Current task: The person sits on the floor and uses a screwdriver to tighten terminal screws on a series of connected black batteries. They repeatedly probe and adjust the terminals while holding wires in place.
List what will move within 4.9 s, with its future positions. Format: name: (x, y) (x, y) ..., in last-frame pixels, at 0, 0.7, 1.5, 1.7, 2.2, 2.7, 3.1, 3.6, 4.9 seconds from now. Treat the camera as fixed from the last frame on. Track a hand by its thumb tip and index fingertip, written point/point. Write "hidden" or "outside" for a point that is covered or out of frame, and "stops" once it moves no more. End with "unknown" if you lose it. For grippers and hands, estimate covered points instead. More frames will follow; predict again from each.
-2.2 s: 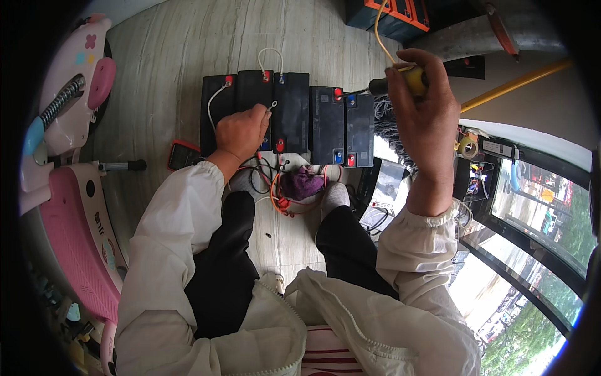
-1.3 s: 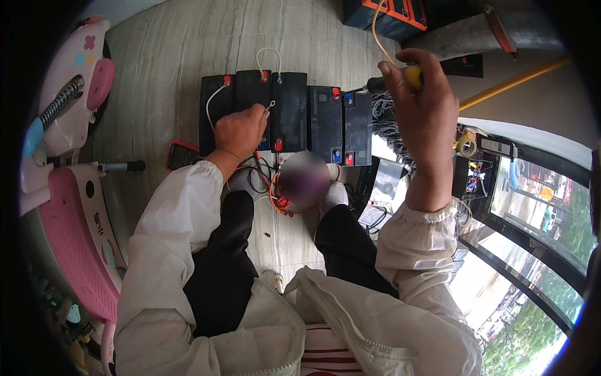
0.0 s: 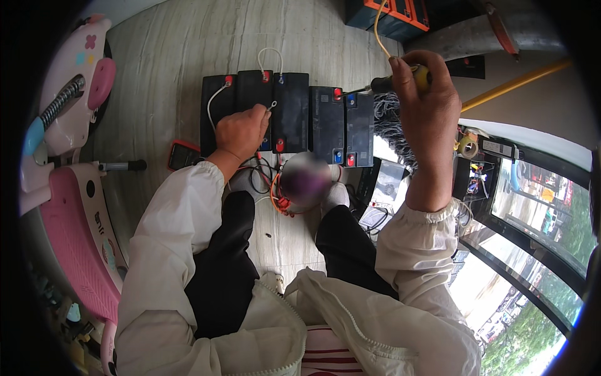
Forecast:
yellow and black screwdriver: (382, 85) (379, 88) (383, 85) (382, 84) (379, 85) (379, 85) (378, 84) (406, 75) (423, 316)
right hand: (393, 66)/(408, 56) (394, 78)/(405, 59) (391, 70)/(419, 64) (391, 70)/(412, 58) (386, 76)/(406, 65) (381, 76)/(405, 64) (379, 78)/(407, 64) (440, 77)/(461, 67) outside

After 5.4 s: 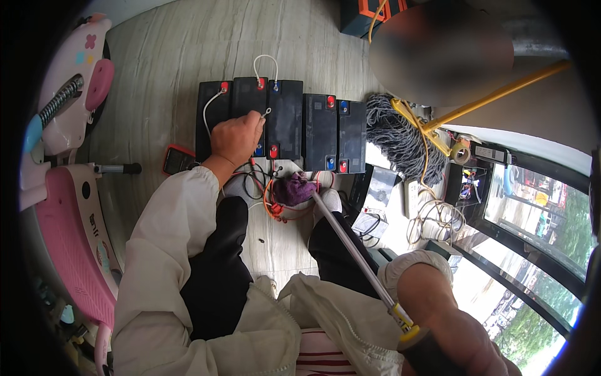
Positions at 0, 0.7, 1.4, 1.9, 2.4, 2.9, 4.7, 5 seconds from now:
yellow and black screwdriver: (404, 321) (402, 323) (352, 169) (317, 99) (294, 80) (297, 80) (295, 53) (299, 56)
short wire with ring terminal: (264, 115) (264, 116) (166, 176) hidden hidden hidden hidden hidden
left hand: (263, 120)/(255, 122) (263, 120)/(255, 121) (168, 171)/(169, 174) (191, 201)/(188, 199) (217, 178)/(210, 158) (209, 184)/(201, 167) (223, 115)/(209, 97) (222, 115)/(208, 96)
right hand: outside outside (377, 138)/(405, 125) (325, 86)/(350, 73) (303, 63)/(332, 50) (302, 60)/(333, 53) (289, 24)/(310, 26) (295, 27)/(315, 29)

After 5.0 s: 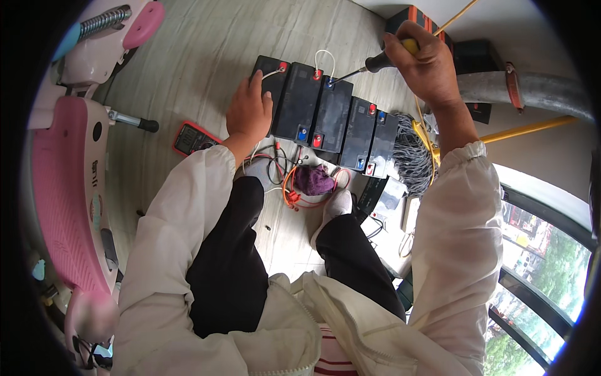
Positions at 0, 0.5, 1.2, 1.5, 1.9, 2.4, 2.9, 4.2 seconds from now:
yellow and black screwdriver: (377, 63) (377, 62) (380, 68) (364, 69) (370, 62) (377, 67) stops
right hand: (384, 39)/(395, 46) (381, 40)/(393, 46) (414, 30)/(408, 49) (376, 23)/(370, 42) (377, 30)/(395, 39) (395, 56)/(403, 46) (387, 52)/(402, 48) (389, 54)/(408, 51)

